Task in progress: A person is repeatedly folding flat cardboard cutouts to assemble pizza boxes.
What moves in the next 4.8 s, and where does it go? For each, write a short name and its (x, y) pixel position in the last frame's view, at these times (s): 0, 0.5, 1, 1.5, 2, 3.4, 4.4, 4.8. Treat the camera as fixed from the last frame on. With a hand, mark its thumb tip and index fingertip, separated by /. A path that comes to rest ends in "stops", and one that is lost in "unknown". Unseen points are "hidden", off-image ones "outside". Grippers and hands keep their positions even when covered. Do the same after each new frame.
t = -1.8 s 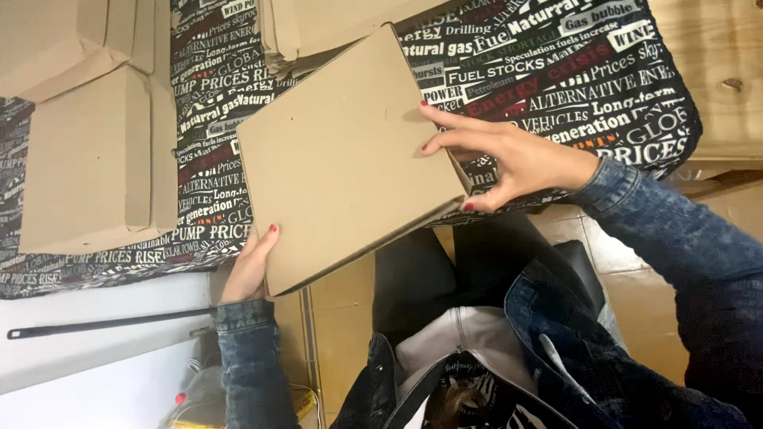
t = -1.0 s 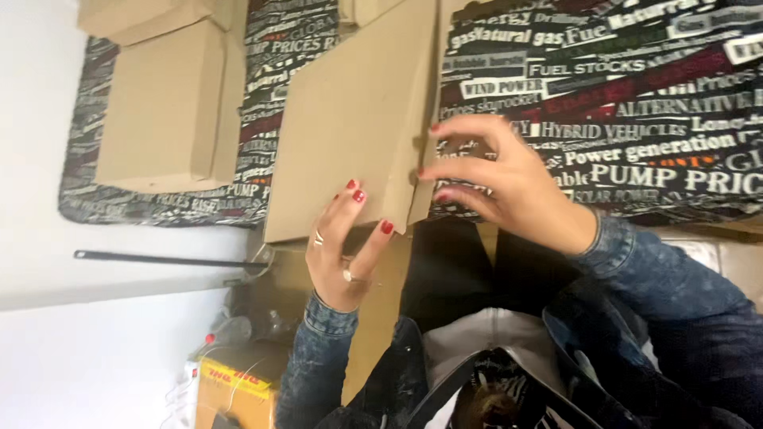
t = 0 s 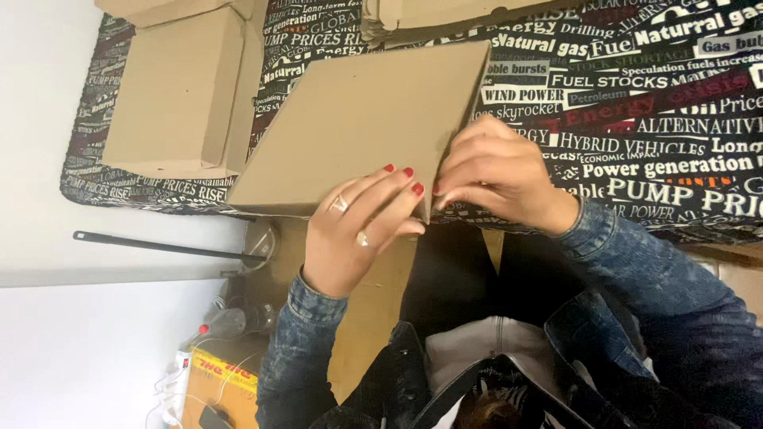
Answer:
cardboard pizza box lid: (396, 217) (363, 220) (343, 223) (408, 223) (418, 178) (444, 182) (443, 166) (451, 162)
cardboard pizza box base tray: (364, 131) (371, 118) (376, 122) (386, 128) hidden hidden hidden hidden
left hand: (427, 218)/(426, 192) (460, 217)/(450, 171) (466, 246)/(447, 173) (324, 167)/(292, 151) (273, 134)/(281, 122) (387, 159)/(360, 103) (346, 239)/(344, 240) (365, 242)/(373, 231)
right hand: (437, 195)/(434, 194) (461, 200)/(465, 191) (464, 211)/(447, 179) (467, 152)/(473, 115) (457, 36)/(350, 52) (486, 135)/(488, 76) (592, 207)/(592, 203) (572, 220)/(558, 202)

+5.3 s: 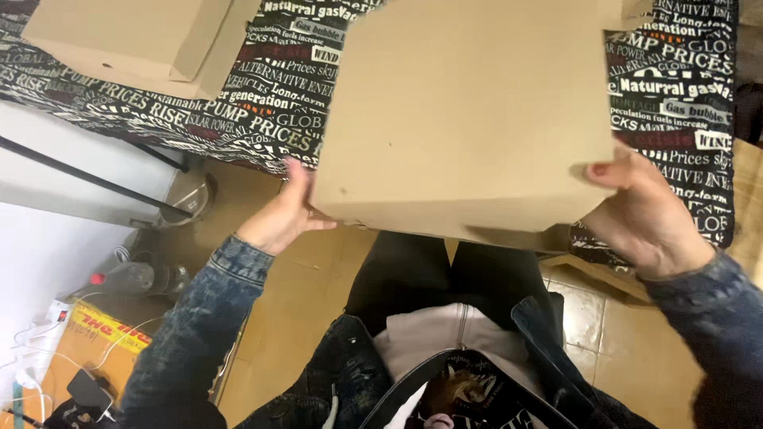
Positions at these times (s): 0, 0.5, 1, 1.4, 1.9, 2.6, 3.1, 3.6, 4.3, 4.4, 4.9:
cardboard pizza box lid: (465, 107) (718, 10) (699, 5) (638, 67) (625, 82) (604, 108) (515, 88) (493, 110) (482, 109) (482, 106) (479, 163)
cardboard pizza box base tray: hidden (459, 143) (426, 155) (424, 146) (426, 161) (422, 142) hidden hidden hidden hidden hidden
left hand: (307, 170)/(342, 168) (354, 218)/(344, 195) (440, 281)/(445, 278) (428, 230)/(441, 246) (372, 40)/(376, 42) (404, 19)/(407, 20) (409, 104)/(378, 69) (399, 129)/(361, 108) (389, 120)/(371, 107) (391, 139)/(359, 122) (380, 205)/(347, 181)
right hand: (585, 183)/(580, 141) (709, 133)/(694, 117) (705, 159)/(695, 145) (697, 183)/(690, 164) unknown

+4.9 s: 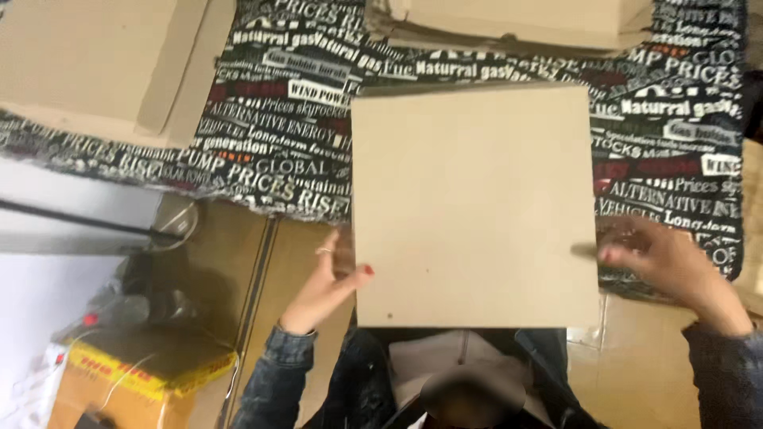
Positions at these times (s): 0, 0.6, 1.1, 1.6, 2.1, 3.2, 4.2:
cardboard pizza box lid: (475, 209) (470, 208) (491, 217) (492, 224) (494, 241) (492, 248) (486, 232)
left hand: (372, 267)/(337, 229) (380, 118)/(364, 86) (390, 134)/(402, 120) (389, 156)/(386, 135) (372, 161)/(381, 152) (378, 158)/(383, 141) (386, 201)/(368, 176)
right hand: (596, 260)/(598, 232) (574, 113)/(582, 101) (578, 99)/(580, 91) (575, 103)/(581, 110) (560, 112)/(541, 107) (564, 119)/(555, 113) (592, 158)/(600, 133)

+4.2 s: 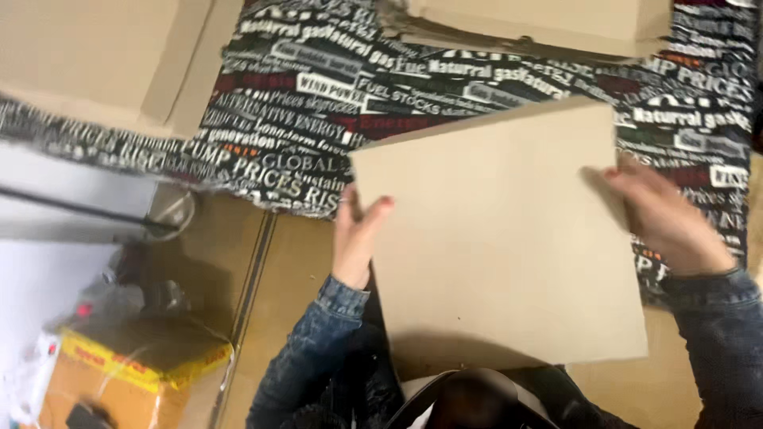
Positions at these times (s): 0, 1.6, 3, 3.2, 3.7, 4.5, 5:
cardboard pizza box lid: (498, 238) (459, 227) (492, 45) (484, 93) (448, 136) (32, 21) outside
left hand: (399, 204)/(379, 176) (255, 204)/(170, 147) (408, 132)/(351, 102) (381, 145)/(337, 117) (301, 172)/(316, 156) (38, 116)/(45, 114) (21, 62)/outside
right hand: (609, 168)/(615, 143) (558, 282)/(562, 249) (618, 86)/(632, 67) (618, 100)/(629, 63) (579, 107)/(562, 58) (497, 150)/(484, 119) (494, 147)/(484, 115)

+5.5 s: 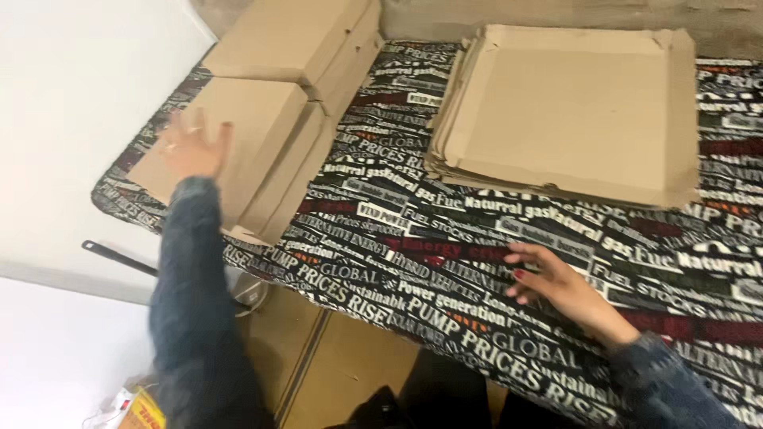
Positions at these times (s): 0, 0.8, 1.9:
flat cardboard cutout: (572, 110) (572, 110) (571, 139)
left hand: (219, 125)/(194, 120) (335, 105)/(305, 99) (465, 222)/(505, 207)
right hand: (520, 275)/(507, 248) (511, 279)/(502, 253) (615, 230)/(603, 231)

